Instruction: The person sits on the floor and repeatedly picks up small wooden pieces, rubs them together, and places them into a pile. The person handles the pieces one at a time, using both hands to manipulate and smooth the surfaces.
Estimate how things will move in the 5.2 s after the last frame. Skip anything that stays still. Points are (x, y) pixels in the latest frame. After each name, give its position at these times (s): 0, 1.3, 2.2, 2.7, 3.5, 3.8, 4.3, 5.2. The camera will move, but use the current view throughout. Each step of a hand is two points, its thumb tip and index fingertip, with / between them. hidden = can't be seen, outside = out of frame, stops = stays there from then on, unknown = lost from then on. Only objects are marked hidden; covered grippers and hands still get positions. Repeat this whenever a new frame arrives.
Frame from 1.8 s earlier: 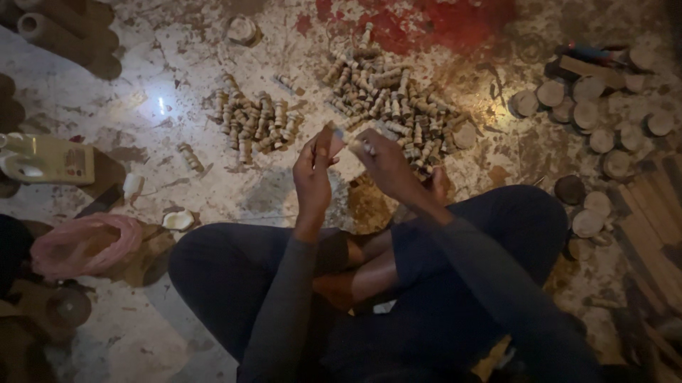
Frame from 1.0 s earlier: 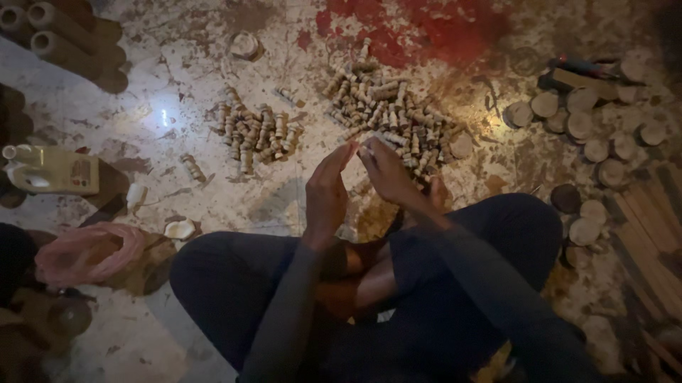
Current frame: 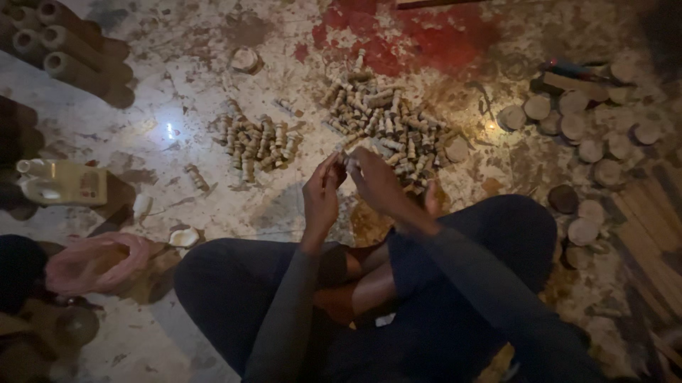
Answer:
small piece of sandpaper: (337, 168) (337, 168) (342, 163) (348, 160) (342, 161) (342, 164) stops

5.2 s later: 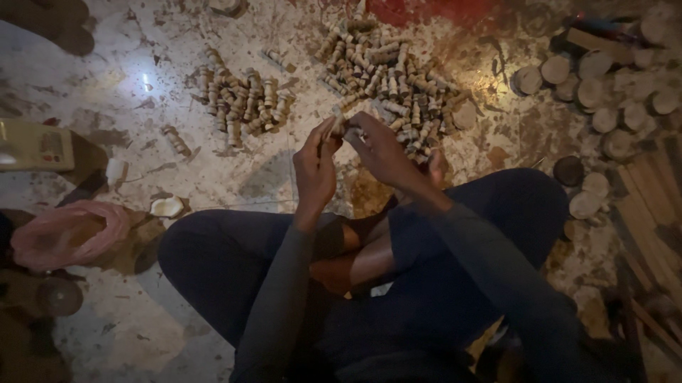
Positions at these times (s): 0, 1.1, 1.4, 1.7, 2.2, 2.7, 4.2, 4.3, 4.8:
small turned wooden piece: (353, 131) (365, 125) (367, 125) (366, 126) (355, 132) (361, 128) (364, 135) (363, 137) (370, 137)
small piece of sandpaper: (335, 129) (337, 128) (340, 125) (342, 125) (333, 122) (336, 124) (347, 136) (346, 138) (354, 140)
left hand: (328, 136)/(332, 118) (326, 143)/(331, 114) (330, 142)/(339, 112) (331, 143)/(341, 115) (325, 136)/(335, 106) (329, 133)/(337, 106) (345, 142)/(346, 119) (344, 145)/(344, 123) (352, 145)/(355, 129)
right hand: (349, 133)/(348, 124) (352, 129)/(353, 121) (352, 129)/(356, 120) (350, 134)/(362, 124) (348, 138)/(352, 128) (351, 132)/(353, 122) (365, 113)/(372, 129) (365, 112)/(372, 133) (368, 117)/(372, 141)

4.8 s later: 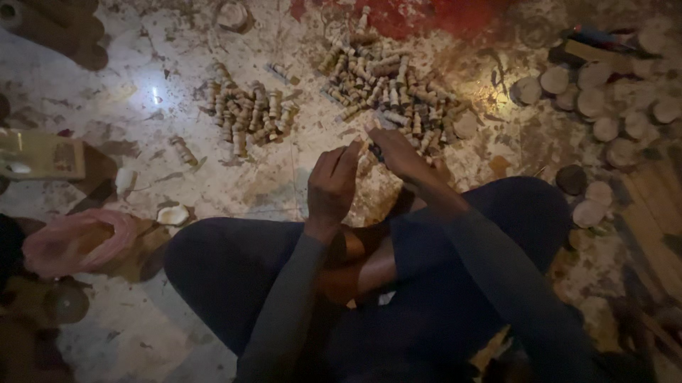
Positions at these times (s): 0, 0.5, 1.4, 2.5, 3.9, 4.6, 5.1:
small turned wooden piece: (372, 147) (352, 137) (349, 137) (349, 134) (358, 136) stops
small piece of sandpaper: (356, 150) (335, 148) (331, 147) (322, 140) (349, 142) (349, 147) (350, 147)
left hand: (355, 155)/(357, 139) (334, 139)/(339, 132) (330, 138)/(335, 127) (312, 133)/(314, 117) (344, 156)/(352, 134) (351, 150)/(350, 140) (355, 153)/(354, 136)
right hand: (370, 127)/(374, 150) (355, 136)/(353, 131) (358, 135)/(353, 136) (363, 123)/(369, 139) (360, 134)/(370, 142) (357, 135)/(366, 141) (364, 130)/(370, 140)

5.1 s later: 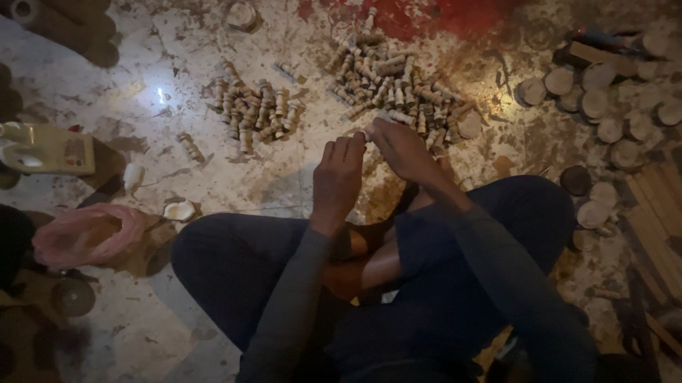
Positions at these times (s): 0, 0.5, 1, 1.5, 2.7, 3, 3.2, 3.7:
left hand: (360, 151)/(359, 135) (363, 154)/(361, 137) (359, 151)/(360, 134) (360, 147)/(356, 134) (352, 152)/(353, 138) (353, 151)/(352, 138) (353, 151)/(353, 142) (340, 141)/(345, 129)

